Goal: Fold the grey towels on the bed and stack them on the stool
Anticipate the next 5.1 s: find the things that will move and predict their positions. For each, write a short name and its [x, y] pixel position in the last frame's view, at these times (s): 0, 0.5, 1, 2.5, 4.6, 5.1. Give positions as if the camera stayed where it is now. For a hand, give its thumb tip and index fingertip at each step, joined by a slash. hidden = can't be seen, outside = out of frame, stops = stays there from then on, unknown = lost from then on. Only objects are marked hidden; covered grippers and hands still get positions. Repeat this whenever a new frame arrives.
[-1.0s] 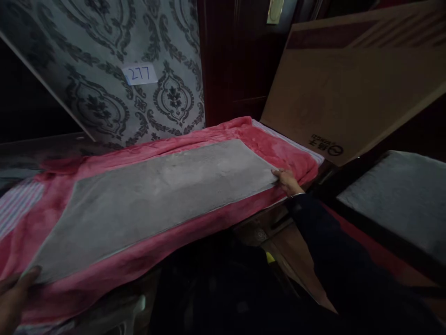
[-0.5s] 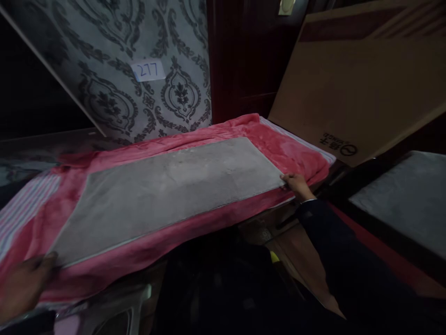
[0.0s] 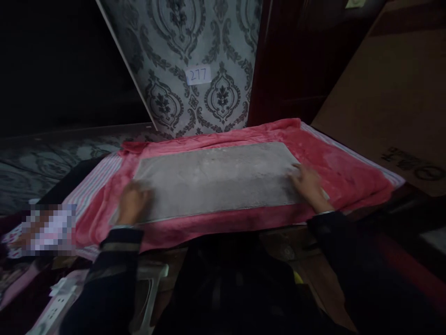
right hand: [288, 175]/[290, 169] [236, 192]/[232, 181] [236, 178]/[232, 175] [250, 149]/[250, 143] [251, 143]/[252, 133] [258, 149]/[260, 144]

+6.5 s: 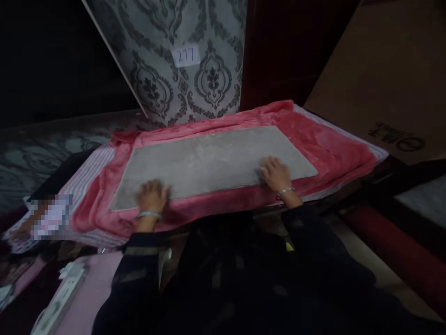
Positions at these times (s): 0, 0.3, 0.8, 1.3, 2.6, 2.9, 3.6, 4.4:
right hand: [261, 170]/[259, 162] [222, 184]/[218, 175] [221, 190]/[215, 179] [195, 200]/[189, 194] [181, 203]/[175, 203] [180, 199]/[178, 197] [267, 160]/[268, 152] [255, 142]/[255, 133]

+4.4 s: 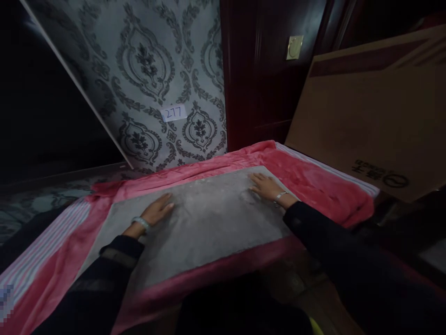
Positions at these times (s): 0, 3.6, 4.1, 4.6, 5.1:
left hand: [174, 203]/[172, 195] [132, 261]/[132, 246] [162, 266]/[162, 247] [231, 251]/[231, 229] [223, 262]/[232, 242]
right hand: [250, 187]/[248, 176] [258, 216]/[255, 206] [255, 229]/[249, 216] [233, 235]/[227, 223] [235, 243]/[228, 229]

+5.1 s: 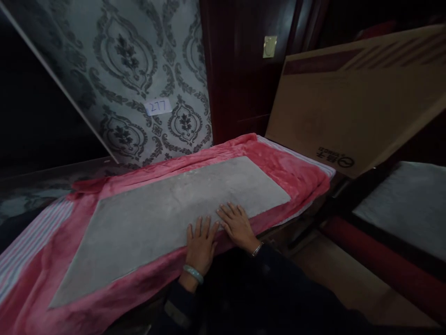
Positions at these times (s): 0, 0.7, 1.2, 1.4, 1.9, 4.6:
left hand: [212, 240]/[219, 223] [222, 229]/[224, 221] [222, 227]/[226, 225] [222, 230]/[227, 227] [223, 236]/[230, 233] unknown
right hand: [222, 223]/[215, 212] [234, 223]/[226, 216] [235, 220]/[228, 220] [235, 222]/[230, 224] [225, 216]/[219, 205] [237, 175]/[239, 170]

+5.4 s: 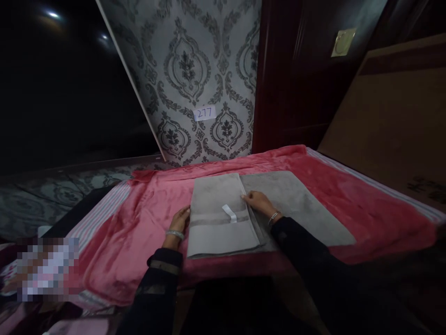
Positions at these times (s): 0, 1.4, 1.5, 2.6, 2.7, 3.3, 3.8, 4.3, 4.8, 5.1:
left hand: [193, 209]/[193, 206] [202, 212]/[192, 201] [202, 213]/[192, 200] [238, 216]/[235, 219] [236, 214]/[235, 216] [242, 202]/[244, 190] [239, 185]/[241, 177] [240, 177]/[236, 169] [244, 258]/[247, 230] [244, 260]/[247, 232]
right hand: [243, 196]/[247, 202] [253, 213]/[252, 198] [255, 214]/[253, 201] [240, 231]/[234, 231] [240, 231]/[234, 230] [232, 243]/[228, 223] [234, 249]/[227, 223] [235, 246]/[227, 224] [224, 210]/[217, 204] [215, 199]/[209, 190]

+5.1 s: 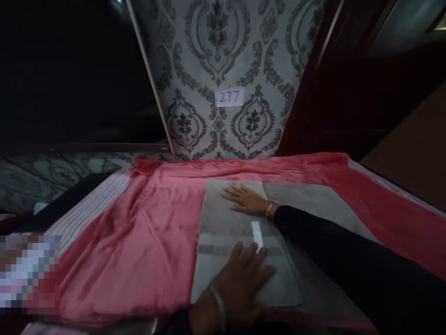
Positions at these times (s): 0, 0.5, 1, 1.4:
left hand: [273, 317]/[276, 270] [275, 318]/[277, 270] [246, 310]/[243, 263] [244, 298]/[245, 264]
right hand: [229, 210]/[221, 196] [231, 187]/[229, 177] [203, 221]/[194, 210] [208, 186]/[204, 179]

